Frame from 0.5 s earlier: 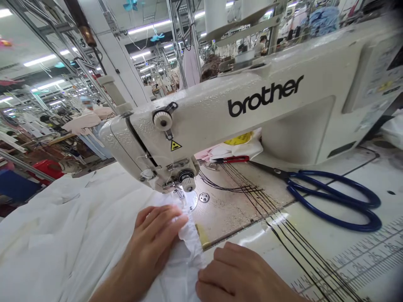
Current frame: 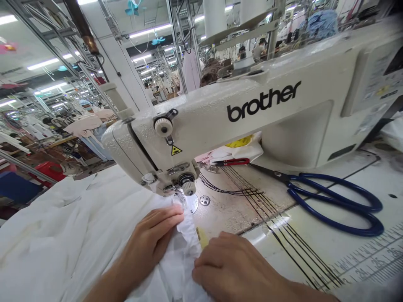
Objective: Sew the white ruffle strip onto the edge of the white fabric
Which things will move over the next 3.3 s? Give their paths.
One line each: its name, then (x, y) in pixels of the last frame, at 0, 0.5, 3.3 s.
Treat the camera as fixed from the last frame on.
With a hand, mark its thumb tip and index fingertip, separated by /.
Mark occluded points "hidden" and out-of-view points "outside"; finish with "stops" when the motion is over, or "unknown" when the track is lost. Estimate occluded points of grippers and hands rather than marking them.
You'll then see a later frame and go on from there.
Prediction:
large white fabric: (82, 235) (83, 235) (95, 225)
left hand: (173, 225)/(186, 218) (175, 235)/(187, 223) (174, 231)/(190, 220)
right hand: (205, 275)/(201, 280) (202, 255)/(196, 262) (196, 261)/(196, 259)

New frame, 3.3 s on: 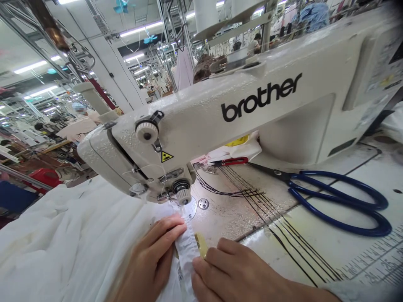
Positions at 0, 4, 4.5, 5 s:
large white fabric: (82, 242) (9, 280) outside hidden
white ruffle strip: (187, 250) (147, 290) outside outside
blue-handled scissors: (315, 191) (209, 258) (230, 276) (315, 169)
left hand: (171, 239)/(188, 227) (152, 225)/(151, 235) (143, 300)/outside outside
right hand: (195, 274)/(196, 271) (189, 259)/(190, 290) outside (300, 184)/(298, 182)

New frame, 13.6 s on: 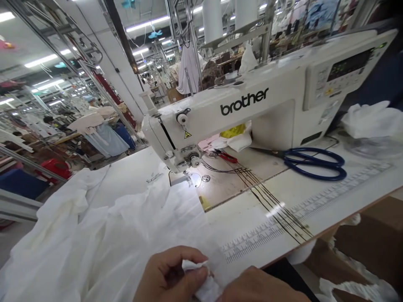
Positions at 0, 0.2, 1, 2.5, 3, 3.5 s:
large white fabric: hidden (108, 232) (133, 190) (131, 189) (130, 189) (128, 193)
white ruffle strip: hidden (197, 242) (188, 200) (189, 197) stops

